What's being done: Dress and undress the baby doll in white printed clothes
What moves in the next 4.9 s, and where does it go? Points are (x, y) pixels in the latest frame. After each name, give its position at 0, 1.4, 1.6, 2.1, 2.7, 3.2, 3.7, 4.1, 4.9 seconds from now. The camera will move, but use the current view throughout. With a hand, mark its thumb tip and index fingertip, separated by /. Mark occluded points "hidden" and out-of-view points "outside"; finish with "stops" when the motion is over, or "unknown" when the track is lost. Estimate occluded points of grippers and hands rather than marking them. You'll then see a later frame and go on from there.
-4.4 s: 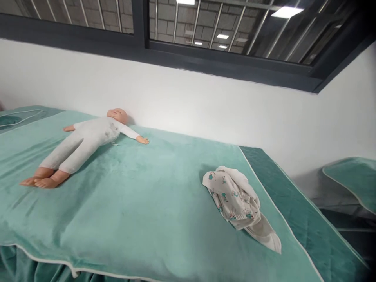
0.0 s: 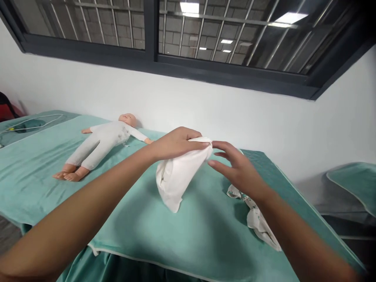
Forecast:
white printed baby shirt: (179, 171) (178, 169) (177, 180) (172, 176) (178, 169) (179, 170) (178, 167) (180, 170) (183, 173)
left hand: (211, 145)/(191, 150) (144, 138)/(141, 140) (151, 146)/(145, 145) (168, 166)/(168, 162) (174, 153)/(172, 147) (174, 154)/(171, 149) (176, 166)/(176, 159) (173, 169)/(175, 164) (163, 173)/(175, 168)
right hand: (211, 161)/(209, 147) (237, 153)/(225, 152) (224, 156)/(214, 155) (178, 168)/(182, 161) (188, 158)/(195, 151) (187, 157)/(192, 153) (180, 169)/(183, 162) (200, 186)/(193, 173) (204, 167)/(203, 170)

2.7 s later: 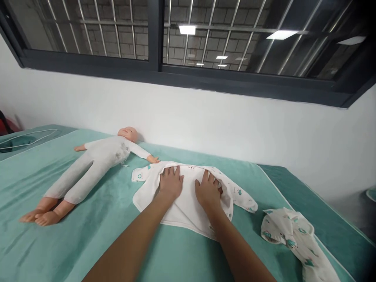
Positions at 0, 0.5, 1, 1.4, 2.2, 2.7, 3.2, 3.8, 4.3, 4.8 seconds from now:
white printed baby shirt: (188, 196) (189, 197) (188, 194) (191, 198) (194, 201) (194, 201) (194, 202) (196, 200) (189, 196) (189, 196)
left hand: (182, 175)/(178, 166) (182, 176)/(178, 168) (186, 193)/(185, 182) (182, 199)/(184, 189) (170, 204)/(185, 195) (170, 200)/(184, 195) (174, 197)/(184, 196) (172, 196)/(181, 192) (165, 196)/(167, 187) (159, 206)/(158, 193)
right hand: (200, 180)/(207, 171) (198, 179)/(203, 172) (190, 197)/(194, 185) (221, 224)/(208, 203) (222, 195)/(221, 198) (218, 187)/(223, 192) (222, 197)/(230, 205) (233, 191)/(237, 187) (205, 199)/(208, 186) (205, 203)/(208, 189)

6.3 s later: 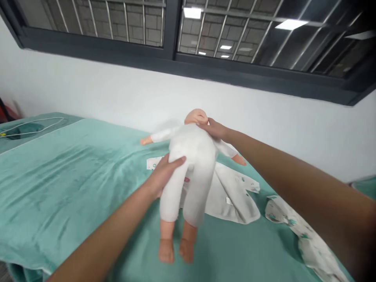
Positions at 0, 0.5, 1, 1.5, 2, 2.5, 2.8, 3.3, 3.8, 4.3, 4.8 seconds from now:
baby doll: (192, 153) (205, 171) (205, 179) (215, 180) (217, 181) (216, 181) (213, 178) (229, 176) stops
white printed baby shirt: (220, 192) (220, 192) (189, 183) (189, 185) (188, 183) (189, 183) (188, 183) (193, 184) (199, 185) (217, 182) (220, 183)
left hand: (186, 156)/(186, 154) (196, 173)/(197, 176) (183, 166)/(185, 168) (173, 162)/(173, 164) (166, 159)/(166, 159) (173, 160)/(172, 161) (174, 158)/(177, 161) (178, 164)/(176, 164) (189, 154)/(188, 157) (207, 159)/(209, 158) (204, 158)/(206, 156)
right hand: (195, 122)/(198, 120) (204, 147)/(210, 139) (173, 161)/(173, 156) (182, 160)/(184, 156) (180, 162)/(189, 163) (180, 162)/(187, 163) (184, 158)/(185, 157) (231, 165)/(234, 172) (224, 165)/(223, 163) (216, 171)/(213, 163) (241, 166)/(240, 165)

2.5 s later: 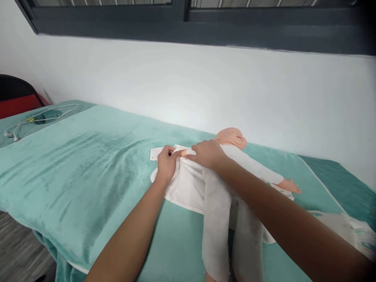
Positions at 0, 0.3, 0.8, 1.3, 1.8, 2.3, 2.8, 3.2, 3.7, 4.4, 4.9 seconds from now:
baby doll: (229, 185) (226, 181) (252, 186) (252, 186) (252, 186) (252, 186) (224, 171) (223, 178) (213, 174) (202, 167) (203, 169)
white printed baby shirt: (191, 184) (191, 184) (190, 183) (186, 183) (202, 177) (210, 180) (237, 197) (235, 199) (240, 197) (250, 192) (249, 190)
left hand: (179, 152)/(178, 153) (180, 150)/(183, 153) (185, 157)/(182, 156) (198, 146)/(197, 150) (221, 154)/(223, 153) (217, 152)/(220, 150) (252, 171)/(255, 165) (240, 158)/(246, 157) (231, 158)/(235, 158) (230, 169)/(230, 164) (238, 165)/(239, 158)
right hand: (187, 155)/(196, 156) (192, 151)/(193, 149) (254, 164)/(257, 172) (244, 163)/(242, 160) (232, 170)/(229, 159) (269, 165)/(267, 165) (292, 168)/(291, 167) (259, 172)/(266, 176) unknown

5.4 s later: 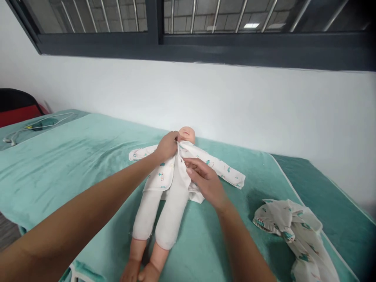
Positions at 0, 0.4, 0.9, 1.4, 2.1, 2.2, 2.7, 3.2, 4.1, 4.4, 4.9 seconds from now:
baby doll: (173, 171) (173, 171) (173, 171) (173, 171) (173, 171) (173, 171) (179, 170) (181, 163) stops
white printed baby shirt: (179, 166) (175, 165) (173, 167) (173, 167) (173, 167) (173, 167) (180, 164) (182, 158) stops
white printed baby pants: (297, 231) (297, 231) (297, 231) (297, 231) (297, 231) (297, 231) (297, 231) (297, 231) (297, 231) (297, 231) (307, 247)
left hand: (183, 142)/(180, 142) (183, 145)/(182, 138) (146, 185)/(150, 177) (149, 190)/(153, 190) (139, 178)/(142, 173) (144, 170)/(148, 168) (166, 154)/(173, 154) (169, 148)/(176, 148) (138, 144)/(143, 141) (130, 152)/(129, 149) (147, 184)/(152, 184)
right hand: (187, 168)/(182, 159) (173, 181)/(169, 165) (192, 203)/(196, 184) (196, 194)/(199, 187) (203, 199)/(206, 184) (208, 186)/(204, 179) (196, 162)/(195, 159) (199, 156)/(193, 154) (238, 170)/(241, 166) (235, 191)/(244, 186) (268, 236)/(267, 222)

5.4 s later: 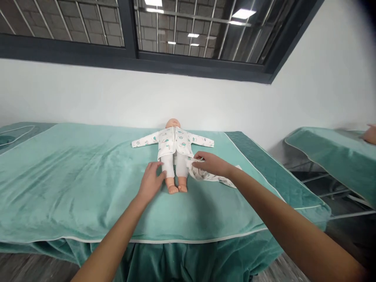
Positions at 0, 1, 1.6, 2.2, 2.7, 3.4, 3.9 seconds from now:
white printed baby pants: (209, 172) (218, 179) (218, 179) (218, 179) (217, 180) (199, 178) (203, 182)
left hand: (164, 170)/(164, 163) (155, 145)/(157, 147) (159, 154)/(162, 153) (159, 158)/(161, 157) (160, 160)/(163, 159) (184, 175)/(185, 161) (192, 173)/(189, 160)
right hand: (194, 162)/(194, 161) (196, 142)/(197, 143) (191, 153)/(187, 149) (189, 158)/(189, 163) (204, 170)/(201, 167) (189, 165)/(188, 164) (196, 151)/(195, 154)

